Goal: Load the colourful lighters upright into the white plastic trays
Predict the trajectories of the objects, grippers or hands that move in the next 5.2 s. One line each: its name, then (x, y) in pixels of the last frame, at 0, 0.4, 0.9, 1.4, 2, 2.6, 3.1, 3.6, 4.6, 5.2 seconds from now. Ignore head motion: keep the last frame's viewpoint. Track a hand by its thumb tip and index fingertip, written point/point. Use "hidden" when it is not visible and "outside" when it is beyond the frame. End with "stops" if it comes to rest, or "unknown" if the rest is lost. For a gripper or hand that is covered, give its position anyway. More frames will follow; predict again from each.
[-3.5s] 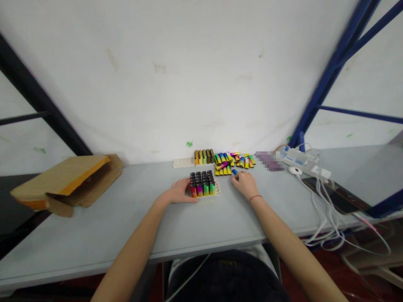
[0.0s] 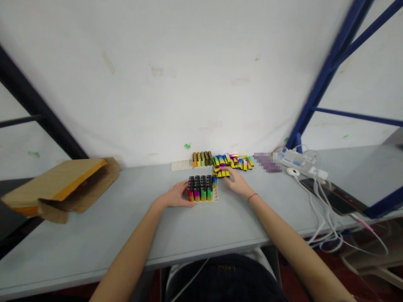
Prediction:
green and yellow lighter: (251, 162) (248, 158) (244, 170) (245, 171) (246, 172) (248, 167) (228, 173) (230, 177) (225, 179) (215, 184)
right hand: (225, 177)/(221, 169) (237, 166)/(238, 160) (234, 184)/(234, 173) (238, 170)/(237, 167) (241, 173)/(243, 173) (248, 168)/(245, 167) (225, 164)/(226, 174) (230, 167)/(229, 179) (223, 171)/(224, 176) (218, 181)/(218, 179)

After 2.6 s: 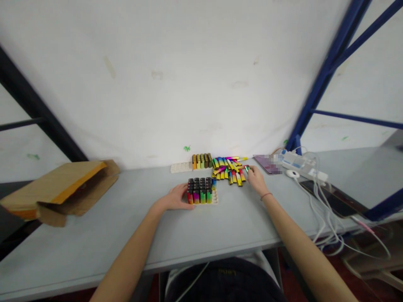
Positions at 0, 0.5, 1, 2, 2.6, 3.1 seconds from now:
green and yellow lighter: (248, 169) (228, 175) (230, 179) (224, 181) (215, 187) (215, 186)
right hand: (248, 171)/(245, 169) (225, 166)/(226, 176) (230, 170)/(229, 181) (223, 174)/(224, 179) (217, 183)/(218, 181) (235, 175)/(231, 176)

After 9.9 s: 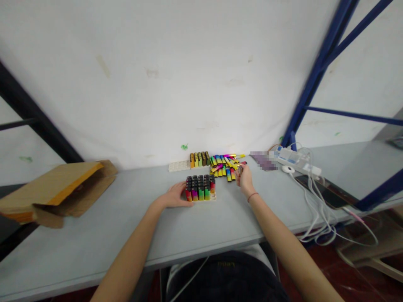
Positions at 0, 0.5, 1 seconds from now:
yellow lighter with black top: (239, 172) (236, 172) (220, 175)
right hand: (241, 164)/(242, 173) (236, 162)/(232, 172) (218, 174)/(219, 177)

